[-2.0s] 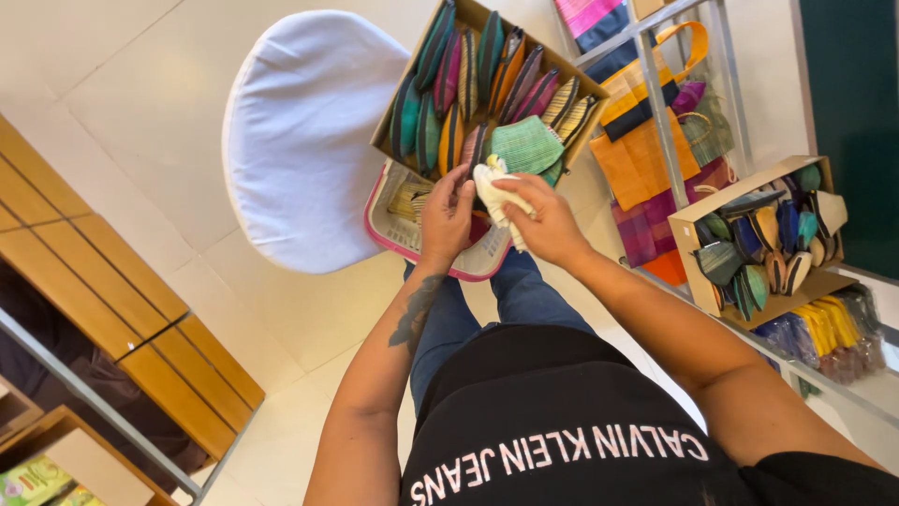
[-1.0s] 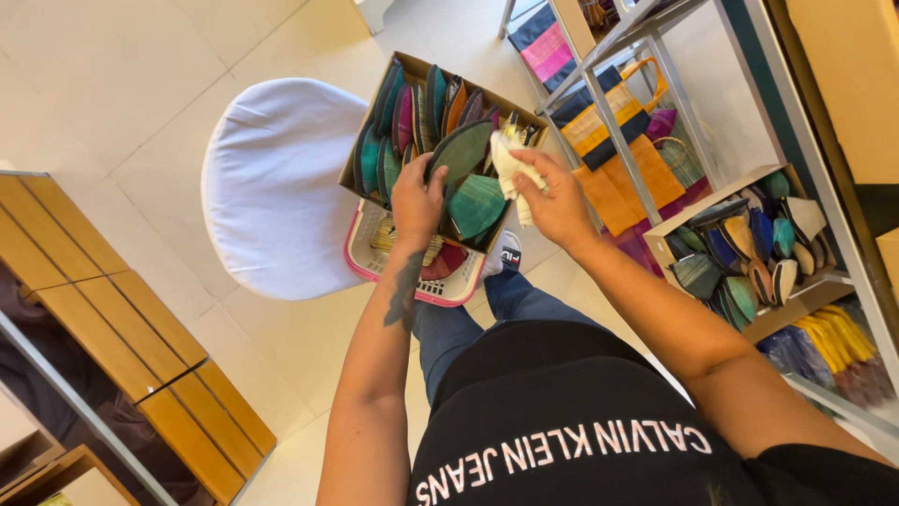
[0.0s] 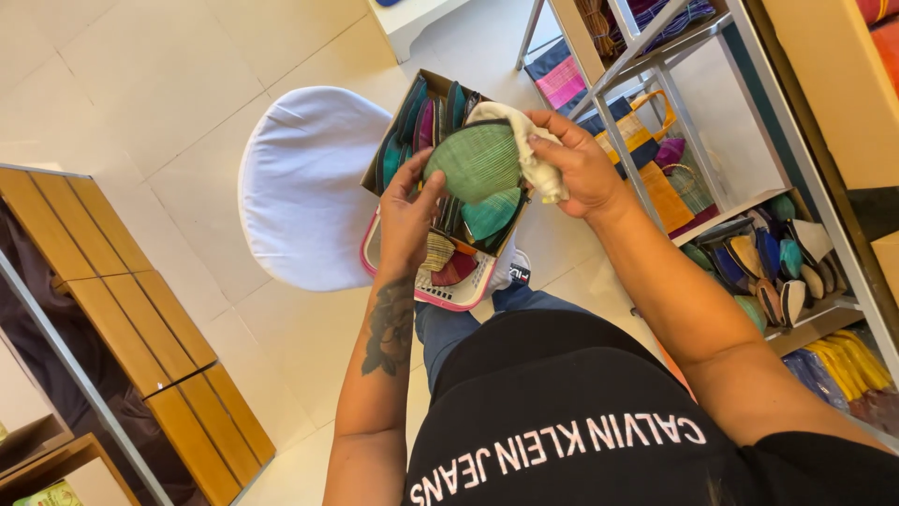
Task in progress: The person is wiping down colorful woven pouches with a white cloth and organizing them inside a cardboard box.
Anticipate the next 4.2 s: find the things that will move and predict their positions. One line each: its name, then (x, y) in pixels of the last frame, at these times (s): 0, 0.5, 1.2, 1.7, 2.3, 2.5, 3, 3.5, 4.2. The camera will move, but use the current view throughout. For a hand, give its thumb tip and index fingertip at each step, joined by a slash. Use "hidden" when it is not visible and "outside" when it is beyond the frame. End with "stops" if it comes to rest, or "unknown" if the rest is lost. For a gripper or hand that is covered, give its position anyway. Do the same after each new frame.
white cloth: (531, 148) (467, 144) (428, 160) (422, 175) (436, 150) (426, 155) (415, 176) (407, 236) (441, 196)
light green woven pouch: (475, 160) (440, 209) (440, 218) (438, 222) (423, 173) (427, 177) (406, 205) (407, 254) (396, 240)
left hand: (440, 174)/(431, 153) (394, 186)/(422, 140) (392, 180)/(428, 158) (396, 178)/(426, 163) (404, 181)/(406, 174) (413, 176)/(413, 170) (392, 196)/(381, 183) (392, 239)/(384, 229) (428, 199)/(428, 185)
right hand: (532, 137)/(523, 116) (478, 173)/(463, 152) (447, 193)/(422, 182) (440, 199)/(417, 186) (446, 186)/(426, 171) (440, 192)/(419, 184) (430, 200)/(412, 180) (412, 249)/(405, 232) (450, 212)/(438, 192)

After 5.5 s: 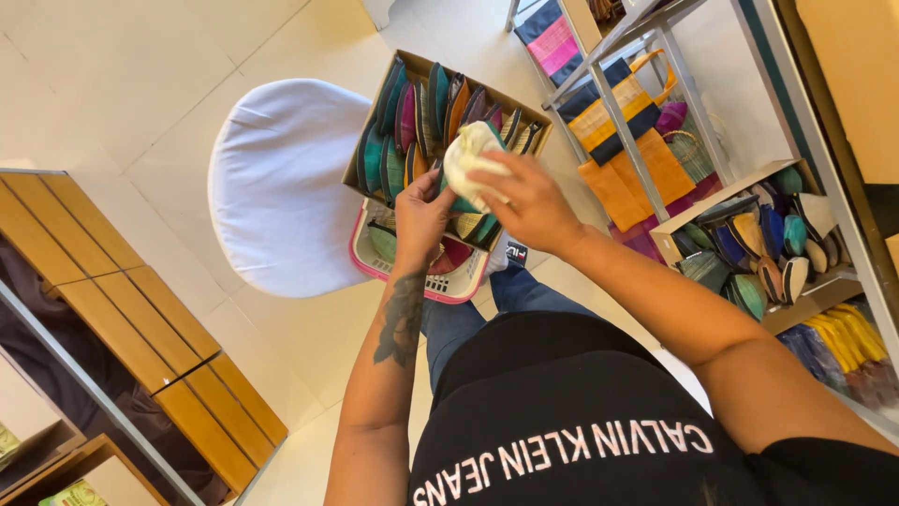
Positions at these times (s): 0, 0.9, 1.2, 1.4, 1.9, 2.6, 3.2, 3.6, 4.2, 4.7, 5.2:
white cloth: (473, 162) (417, 207) (405, 203) (402, 198) (416, 180) (401, 199) (423, 168) (461, 152) (425, 202) (402, 184) (374, 244)
teal woven pouch: (464, 190) (424, 235) (422, 224) (392, 225) (396, 215) (392, 228) (381, 211) (384, 193) (397, 213) (394, 227) (360, 253)
left hand: (465, 179)/(452, 169) (372, 171)/(425, 150) (379, 199)/(419, 160) (374, 201)/(408, 164) (424, 217)/(409, 181) (446, 235)/(426, 196) (390, 194)/(392, 184) (352, 187)/(363, 163) (369, 184)/(393, 141) (367, 200)/(385, 156) (344, 221)/(338, 203)
right hand: (483, 192)/(466, 173) (438, 241)/(418, 212) (423, 244)/(399, 225) (432, 238)/(404, 226) (440, 216)/(411, 207) (432, 226)/(400, 220) (438, 209)/(421, 193) (475, 177)/(459, 155) (438, 222)/(420, 192) (422, 212)/(397, 190) (382, 253)/(371, 237)

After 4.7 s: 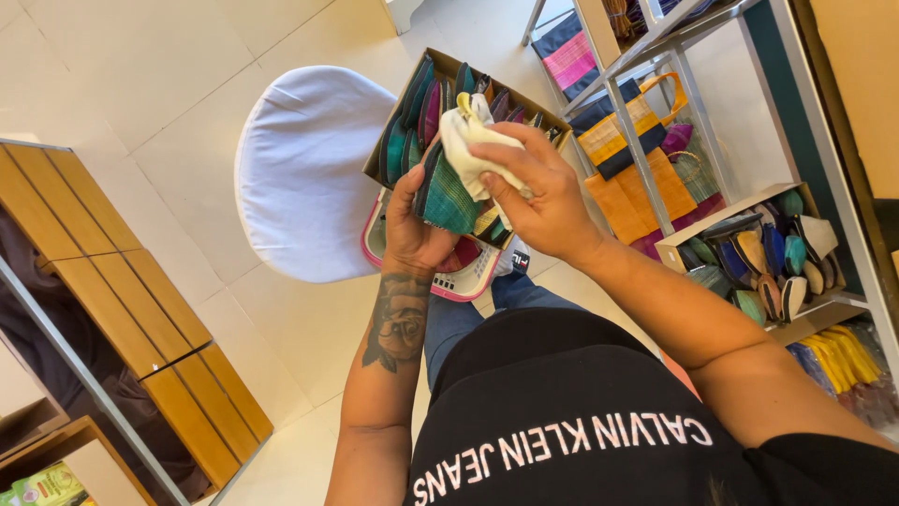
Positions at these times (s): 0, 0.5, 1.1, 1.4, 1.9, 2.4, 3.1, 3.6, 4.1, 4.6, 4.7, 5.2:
white cloth: (472, 143) (412, 219) (423, 231) (428, 225) (493, 202) (548, 170) (540, 170) (537, 170) (538, 172) (539, 174) (538, 175) (546, 167)
teal woven pouch: (447, 194) (399, 231) (421, 210) hidden hidden hidden hidden hidden hidden hidden hidden hidden
yellow woven pouch: (487, 221) (487, 221) (487, 221) (487, 221) (487, 221) (487, 221) (506, 165) (505, 142) stops
left hand: (416, 171)/(435, 132) (379, 199)/(371, 183) (410, 210)/(403, 207) (421, 205)/(418, 198) (454, 199)/(452, 189) (502, 214)/(498, 188) (483, 202)/(485, 176) (511, 227)/(511, 206) (496, 208)/(499, 183) (489, 214)/(490, 190) (489, 214)/(489, 191) (481, 185)/(484, 166)
right hand: (486, 174)/(468, 148) (419, 229)/(409, 213) (423, 239)/(416, 225) (428, 238)/(423, 223) (499, 209)/(494, 194) (552, 168)/(552, 154) (542, 169)/(542, 155) (537, 169)/(537, 154) (540, 170)/(540, 156) (540, 174)/(540, 160) (539, 174)/(539, 160) (548, 166)/(549, 153)

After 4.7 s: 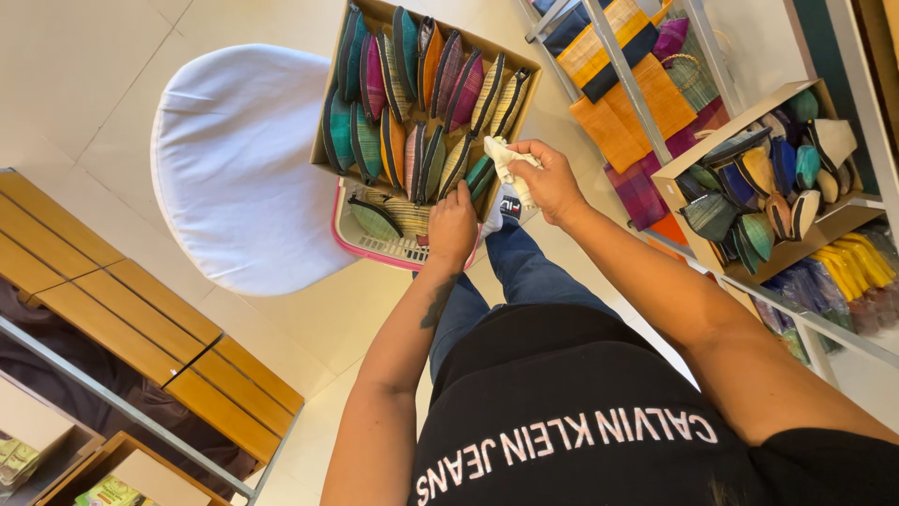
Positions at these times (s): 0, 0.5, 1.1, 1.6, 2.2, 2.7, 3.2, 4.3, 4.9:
white cloth: (508, 164) (516, 153) (478, 163) (460, 137) (384, 194) (443, 175) (371, 241) (328, 244) (395, 238)
teal pouch with yellow stripes: (479, 177) (474, 191) (434, 203) (401, 198) (382, 211) (401, 202) (384, 240) (355, 249) (388, 238)
left hand: (466, 205)/(461, 181) (446, 196)/(445, 175) (397, 184)/(407, 157) (342, 194)/(358, 164) (335, 193)/(348, 160) (337, 192)/(359, 162) (344, 205)/(375, 185) (305, 210)/(344, 177) (361, 221)/(349, 213)
right hand: (509, 165)/(507, 147) (518, 152)/(517, 135) (478, 158)/(477, 141) (467, 157)/(452, 137) (405, 219)/(388, 192) (439, 175)/(423, 144) (409, 261)/(379, 256) (367, 271)/(327, 273) (401, 248)/(390, 231)

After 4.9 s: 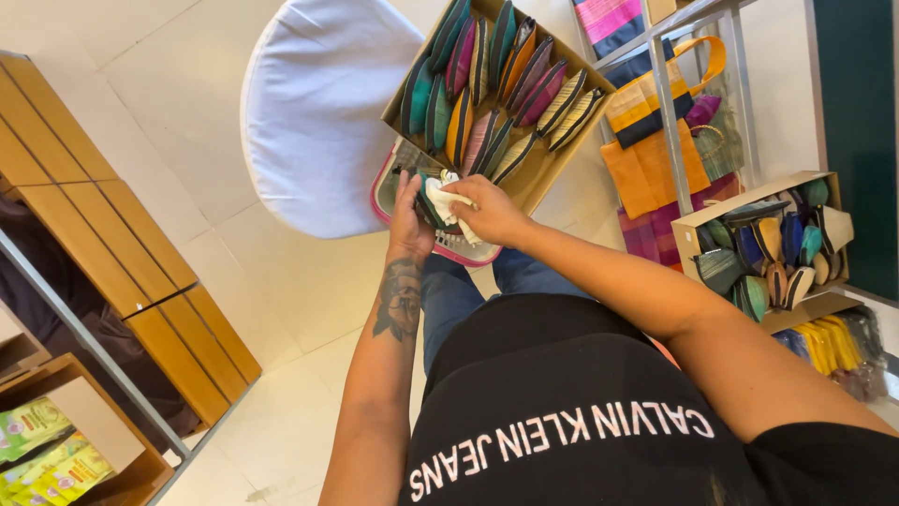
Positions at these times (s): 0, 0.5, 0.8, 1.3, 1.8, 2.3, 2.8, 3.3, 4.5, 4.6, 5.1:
white cloth: (448, 200) (490, 193) (556, 172) (575, 165) (566, 129) (531, 129) (585, 121) (525, 142) (507, 133) (525, 109) (478, 147)
teal pouch with yellow stripes: (428, 205) (441, 169) stops
yellow woven pouch: (513, 156) (513, 156) (513, 156) (527, 154) (518, 154) (501, 162) (525, 130) (478, 172) (468, 180) (476, 170) (460, 186)
left hand: (417, 176)/(401, 169) (471, 174)/(465, 162) (514, 183)/(508, 168) (514, 182)/(505, 181) (502, 138)/(498, 143) (495, 129)/(497, 130) (490, 111)/(489, 104) (476, 112)/(512, 112) (447, 127)/(486, 116) (451, 127)/(491, 119) (433, 141)/(440, 117)
right hand: (451, 210)/(444, 191) (492, 201)/(486, 184) (561, 177)/(557, 162) (579, 169)/(575, 154) (566, 162)/(563, 137) (531, 167)/(518, 146) (563, 135)/(578, 96) (533, 181)/(520, 158) (506, 182)/(493, 148) (523, 146)/(515, 115) (484, 166)/(471, 146)

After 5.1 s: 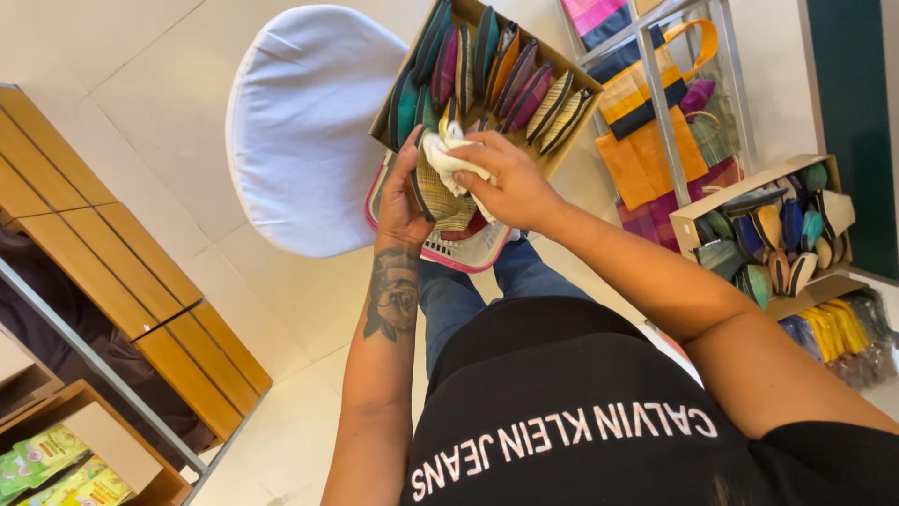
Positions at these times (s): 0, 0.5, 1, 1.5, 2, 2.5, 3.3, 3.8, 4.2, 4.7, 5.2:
white cloth: (452, 157) (454, 207) (503, 161) (538, 160) (539, 166) (533, 126) (557, 125) (503, 148) (513, 109) (457, 186) (458, 211)
yellow woven pouch: (441, 194) (435, 213) hidden hidden hidden hidden hidden hidden hidden hidden hidden
green woven pouch: (489, 151) (489, 151) (489, 151) (489, 151) (489, 162) (490, 155) (499, 145) (458, 173) (462, 169) (435, 182) (440, 205)
left hand: (410, 152)/(416, 128) (424, 190)/(410, 182) (465, 179)/(466, 167) (489, 194)/(475, 186) (476, 171)/(469, 164) (468, 151)/(466, 147) (454, 142)/(454, 132) (428, 135)/(467, 133) (416, 133)/(466, 129) (407, 147)/(453, 145) (430, 182)/(421, 183)
right hand: (460, 176)/(446, 158) (452, 211)/(448, 196) (502, 161)/(496, 149) (537, 160)/(537, 147) (535, 170)/(535, 154) (526, 160)/(519, 136) (531, 145)/(541, 106) (515, 183)/(499, 152) (528, 159)/(506, 127) (483, 218)/(452, 199) (472, 225)/(452, 208)

